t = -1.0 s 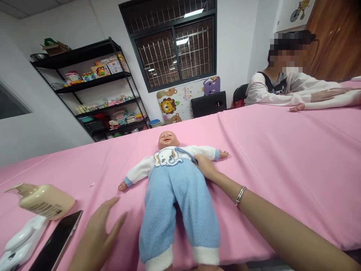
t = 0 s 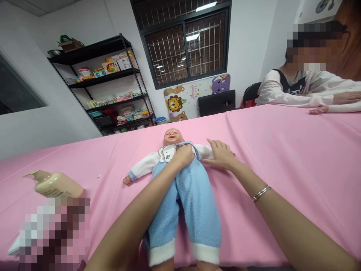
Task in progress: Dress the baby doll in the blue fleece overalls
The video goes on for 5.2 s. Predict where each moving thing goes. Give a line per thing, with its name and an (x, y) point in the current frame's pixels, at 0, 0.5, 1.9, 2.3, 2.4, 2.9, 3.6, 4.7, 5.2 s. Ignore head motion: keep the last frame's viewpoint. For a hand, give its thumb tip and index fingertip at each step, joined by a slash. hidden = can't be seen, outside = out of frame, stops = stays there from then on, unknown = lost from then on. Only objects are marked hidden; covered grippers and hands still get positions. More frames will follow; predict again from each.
baby doll in white top: (177, 172) (178, 172) (177, 171) (178, 174) (178, 175) (178, 175) (179, 175) (189, 169) (188, 168)
blue fleece overalls: (180, 190) (181, 189) (179, 187) (180, 192) (180, 192) (183, 191) (184, 191) (193, 182) (191, 183)
left hand: (191, 152)/(191, 148) (190, 151)/(189, 139) (195, 160)/(196, 153) (206, 153)/(199, 126) (197, 150)/(192, 127) (162, 156)/(163, 165) (160, 165)/(158, 171) (162, 170)/(164, 167) (167, 161)/(166, 156)
right hand: (203, 161)/(208, 141) (214, 146)/(220, 130) (190, 141)/(189, 143) unknown

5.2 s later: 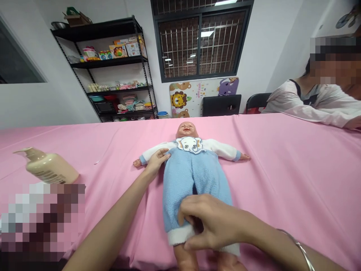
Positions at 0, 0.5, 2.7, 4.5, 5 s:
baby doll in white top: (192, 166) (192, 166) (181, 166) (172, 164) (190, 166)
blue fleece overalls: (195, 181) (195, 184) (187, 189) (173, 182) (172, 182)
right hand: (187, 257)/(184, 231) (194, 262)/(192, 258) (165, 149)/(164, 135) (185, 140)/(191, 147) (188, 140)/(191, 137)

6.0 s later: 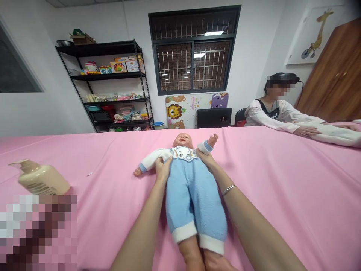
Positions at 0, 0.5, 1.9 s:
blue fleece overalls: (191, 192) (182, 187) (186, 192)
left hand: (171, 156)/(170, 155) (158, 165)/(159, 161) (121, 159)/(118, 158)

